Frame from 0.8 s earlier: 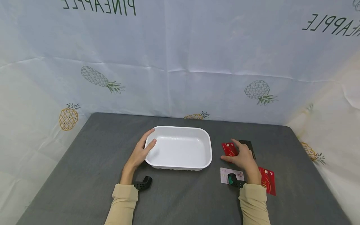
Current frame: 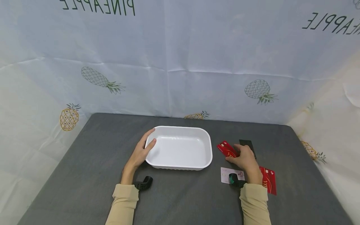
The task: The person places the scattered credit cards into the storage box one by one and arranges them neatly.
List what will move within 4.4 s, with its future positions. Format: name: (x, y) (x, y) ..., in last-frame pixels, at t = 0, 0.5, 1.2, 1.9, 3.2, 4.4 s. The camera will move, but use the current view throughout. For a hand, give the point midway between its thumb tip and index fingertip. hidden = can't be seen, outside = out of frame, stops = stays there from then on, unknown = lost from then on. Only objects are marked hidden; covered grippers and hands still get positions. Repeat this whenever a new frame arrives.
red VIP card: (228, 150) (227, 150) (226, 149) (227, 144) (203, 136) (173, 141)
right hand: (232, 153) (231, 154) (229, 153) (230, 147) (206, 139) (174, 143)

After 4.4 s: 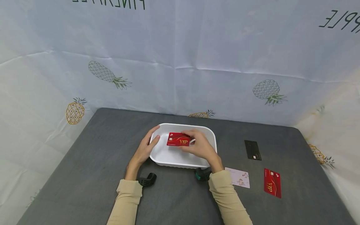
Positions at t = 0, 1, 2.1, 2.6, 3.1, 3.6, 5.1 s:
red VIP card: (179, 139) (171, 141) stops
right hand: (179, 141) (171, 143) (170, 144) (171, 141) (175, 136) (186, 132) (245, 131)

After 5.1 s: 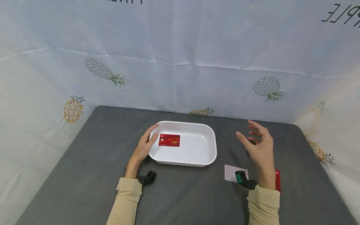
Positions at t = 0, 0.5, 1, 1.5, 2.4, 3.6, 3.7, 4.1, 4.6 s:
black credit card: (248, 152) (248, 152) (248, 152) (252, 147) (253, 147) (250, 145) (250, 146) (248, 142) (241, 136)
right hand: (245, 128) (257, 131) (257, 138) (253, 148) (256, 151) (255, 149) (255, 150) (253, 146) (245, 141)

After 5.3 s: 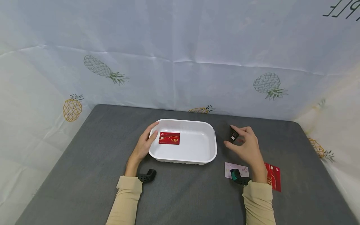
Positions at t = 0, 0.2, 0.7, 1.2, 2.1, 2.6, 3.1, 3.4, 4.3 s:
black credit card: (227, 132) (222, 130) (206, 128) (196, 132) (192, 140) stops
right hand: (230, 135) (225, 132) (210, 131) (200, 135) (195, 141) (195, 141) (194, 140) (192, 139) (197, 140)

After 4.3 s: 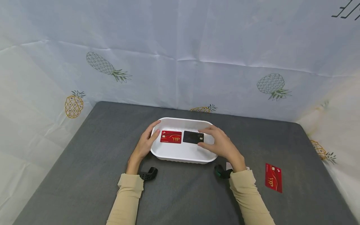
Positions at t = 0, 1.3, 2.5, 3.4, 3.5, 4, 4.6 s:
pale pink credit card: (229, 166) (229, 166) (229, 166) (238, 172) stops
right hand: (199, 139) (217, 157) (230, 170) (237, 175) stops

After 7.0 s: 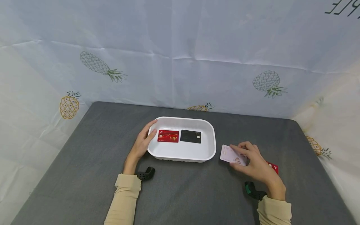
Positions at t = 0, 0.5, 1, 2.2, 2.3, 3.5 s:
pale pink credit card: (233, 155) (231, 152) (223, 148) (202, 144) (199, 143) (177, 143)
right hand: (233, 157) (230, 155) (220, 151) (199, 146) (197, 145) (173, 145)

